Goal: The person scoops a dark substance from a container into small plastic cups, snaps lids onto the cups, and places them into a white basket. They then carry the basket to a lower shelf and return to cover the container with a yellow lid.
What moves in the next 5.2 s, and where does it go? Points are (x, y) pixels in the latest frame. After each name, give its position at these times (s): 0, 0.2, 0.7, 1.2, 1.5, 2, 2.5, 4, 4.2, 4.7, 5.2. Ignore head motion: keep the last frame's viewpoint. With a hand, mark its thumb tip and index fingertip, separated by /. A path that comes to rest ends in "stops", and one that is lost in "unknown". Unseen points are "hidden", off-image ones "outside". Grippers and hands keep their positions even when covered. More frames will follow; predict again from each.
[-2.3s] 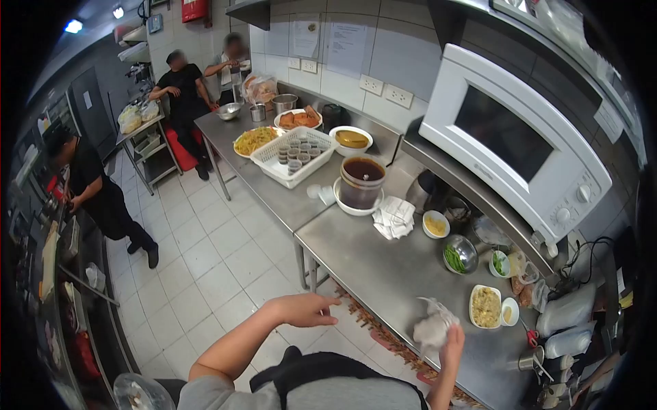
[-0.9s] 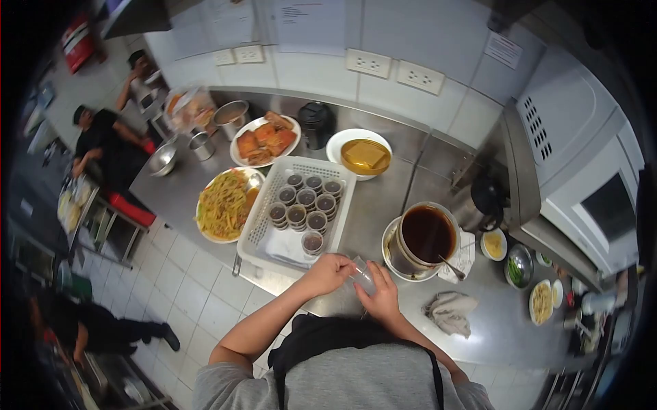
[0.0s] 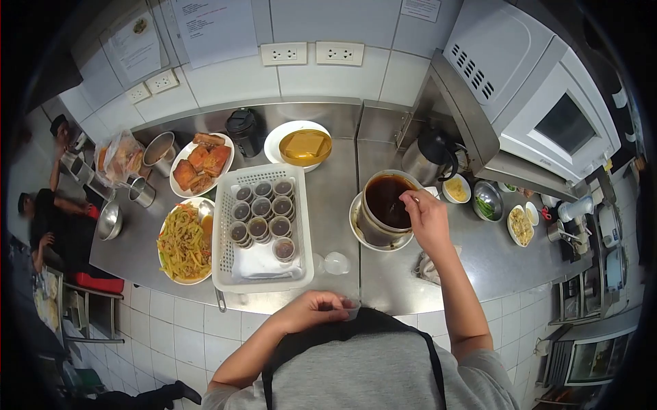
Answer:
metal spoon: (408, 202) (404, 207) (413, 209) (436, 194) (429, 194) (426, 205) (429, 220) stops
small clear lidded cup: (349, 305) (337, 286) (362, 201) (383, 192) (396, 194) (395, 194) (403, 229) (356, 280) (353, 281) (255, 255) (264, 255)
left hand: (344, 318)/(341, 318) (337, 299)/(331, 296) (367, 218)/(337, 168) (381, 205)/(370, 151) (398, 209)/(370, 153) (398, 208)/(369, 152) (397, 253)/(372, 170) (353, 285)/(345, 260) (349, 287)/(344, 264) (254, 259)/(250, 251) (297, 249)/(290, 240)
right hand: (407, 198)/(407, 195) (414, 198)/(412, 203) (455, 200)/(442, 205) (484, 192)/(469, 194) (467, 198)/(456, 199) (449, 222)/(448, 219) (433, 223)/(434, 211) (357, 280)/(356, 262) (354, 283)/(353, 265) (355, 289)/(352, 268) (390, 286)/(389, 278)

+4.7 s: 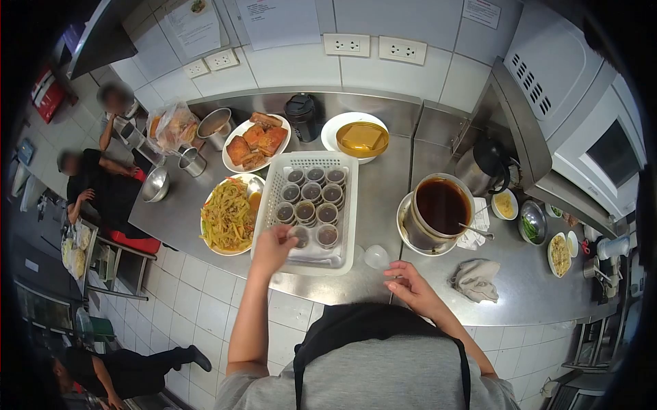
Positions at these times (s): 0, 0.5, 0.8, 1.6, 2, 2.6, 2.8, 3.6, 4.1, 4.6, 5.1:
metal spoon: (474, 230) (474, 230) (474, 230) (474, 230) (474, 230) (466, 227) (453, 221) (464, 219) (495, 204) (483, 215) (474, 218)
stack of clear plastic cups: (377, 257) (377, 257) (383, 259) (406, 270) (412, 272) (438, 273) stops
small clear lidded cup: hidden hidden hidden hidden (407, 258) (403, 301) (402, 301) (394, 204) (443, 198) (449, 199) (440, 202)
left hand: (296, 240)/(294, 232) (341, 237)/(335, 228) (380, 267)/(374, 263) (401, 268)/(396, 268) (397, 261)/(392, 259) (394, 317)/(393, 312) (394, 316)/(394, 314) (401, 217)/(394, 180) (439, 212)/(426, 153) (448, 216)/(424, 155) (435, 221)/(419, 156)
right hand: (390, 287)/(391, 266) (424, 291)/(424, 283) (412, 285)/(416, 263) (395, 279)/(410, 255) (404, 282)/(420, 260) (475, 233)/(476, 227) (458, 224)/(458, 222) (509, 219)/(497, 222) (544, 215)/(530, 215) (505, 240)/(504, 238) (508, 226)/(499, 225)

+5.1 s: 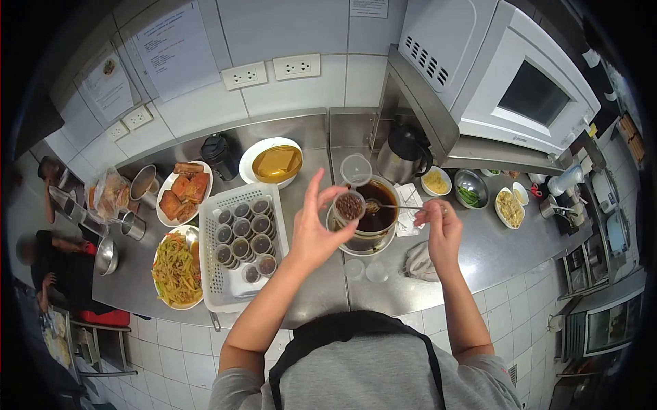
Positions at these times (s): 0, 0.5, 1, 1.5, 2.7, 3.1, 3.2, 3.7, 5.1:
metal spoon: (398, 207) (402, 212) (402, 212) (402, 212) (402, 212) (402, 212) (402, 212) (402, 212) (383, 213)
small clear lidded cup: (349, 206) (350, 271) (346, 280) (340, 290) (248, 272) stops
small clear lidded cup: hidden hidden hidden hidden hidden hidden hidden (344, 266) (310, 235)
left hand: (354, 224)/(318, 168) (345, 292)/(333, 218) (347, 295)/(331, 252) (337, 296)/(330, 276) (343, 288)/(345, 272) (356, 291)/(355, 287) (355, 291)/(354, 286) (339, 276)/(339, 271) (317, 249)/(297, 213)
right hand: (433, 204)/(423, 206) (389, 251)/(369, 261) (349, 269)/(341, 271) (340, 291)/(336, 280) (366, 285)/(374, 258) (360, 288)/(361, 268) (359, 288)/(362, 265) (358, 283)/(365, 265) (417, 203)/(406, 208)

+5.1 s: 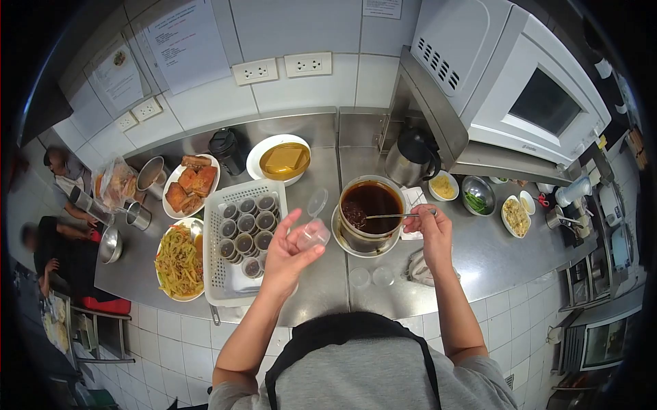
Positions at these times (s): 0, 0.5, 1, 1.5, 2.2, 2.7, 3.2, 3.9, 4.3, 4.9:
metal spoon: (388, 216) (404, 202) (396, 203) (397, 207) (399, 221) (403, 209) (398, 193) (397, 217) (404, 205) (404, 205)
small clear lidded cup: (313, 235) (343, 202) (362, 197) (361, 197) (340, 203) (343, 205) (358, 203) (333, 211) (344, 280) (344, 286)
left hand: (320, 249)/(302, 212) (347, 215)/(322, 161) (369, 213)/(335, 161) (370, 212)/(335, 163) (347, 219)/(317, 170) (349, 220)/(320, 170) (363, 219)/(335, 169) (338, 227)/(307, 175) (342, 299)/(333, 228) (342, 296)/(331, 264)
right hand: (423, 208)/(412, 212) (449, 195)/(437, 199) (421, 220)/(420, 213) (420, 230)/(419, 225) (420, 211)/(412, 217) (447, 197)/(436, 204) (443, 197)/(434, 199) (431, 218)/(421, 221) (391, 264)/(377, 263) (345, 282)/(338, 276)

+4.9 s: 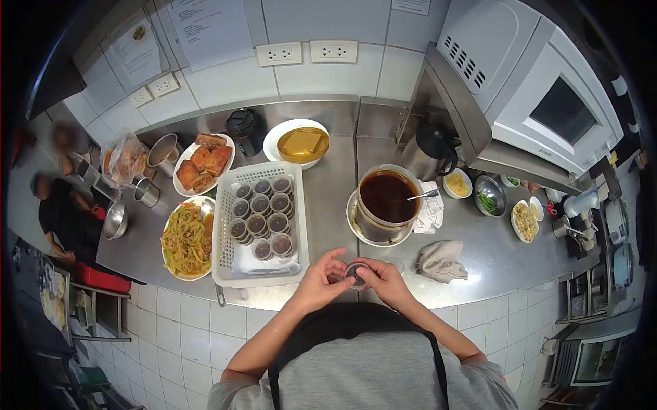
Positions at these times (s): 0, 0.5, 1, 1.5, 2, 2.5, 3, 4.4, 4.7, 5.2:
metal spoon: (422, 196) (422, 196) (422, 196) (422, 196) (422, 196) (422, 196) (422, 196) (412, 202) (409, 199) (415, 197)
small clear lidded cup: (357, 273) (339, 278) (259, 246) stops
small clear lidded cup: hidden hidden hidden hidden hidden (362, 258) (360, 300) (344, 212) (346, 202) (352, 198)
left hand: (355, 283)/(345, 250) (333, 285)/(329, 268) (253, 244)/(250, 244) (279, 236)/(275, 226) (373, 278)/(371, 274) (356, 263)/(357, 261) (353, 301)/(352, 300) (351, 231)/(339, 189) (357, 222)/(339, 177) (360, 214)/(341, 168)
right hand: (359, 269)/(352, 263) (348, 285)/(343, 270) (371, 276)/(368, 265) (387, 282)/(394, 255) (370, 280)/(380, 252) (371, 280)/(384, 258) (424, 208)/(437, 194) (446, 189)/(433, 197) (446, 187)/(433, 196) (457, 186)/(446, 192)

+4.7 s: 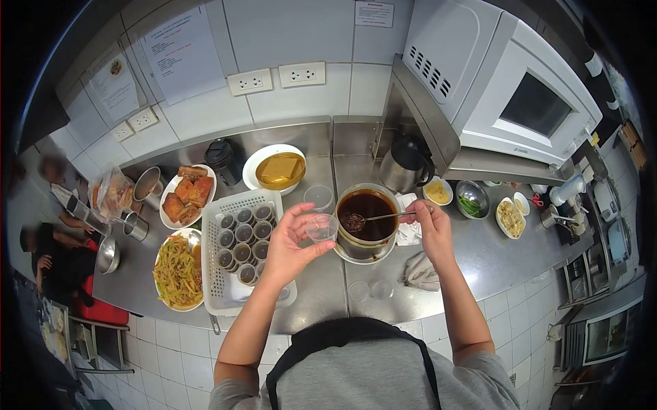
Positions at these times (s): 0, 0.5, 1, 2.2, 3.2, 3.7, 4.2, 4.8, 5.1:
metal spoon: (385, 216) (392, 213) (381, 217) (398, 209) stops
small clear lidded cup: (321, 228) (327, 222) (352, 211) (331, 218) (348, 289) (342, 295) (228, 287) (233, 287) (237, 287)
left hand: (334, 246)/(313, 204) (337, 237)/(314, 195) (363, 225)/(330, 175) (341, 233)/(313, 187) (346, 301)/(333, 265) (342, 303)/(331, 283) (222, 284)/(222, 279) (283, 283)/(282, 268) (362, 302)/(367, 291)
right hand: (420, 201)/(408, 210) (433, 197)/(422, 204) (409, 233)/(406, 228) (434, 217)/(423, 219) (347, 283)/(340, 278) (343, 300)/(340, 289) (356, 296)/(352, 279) (375, 308)/(372, 280) (360, 304)/(363, 272)

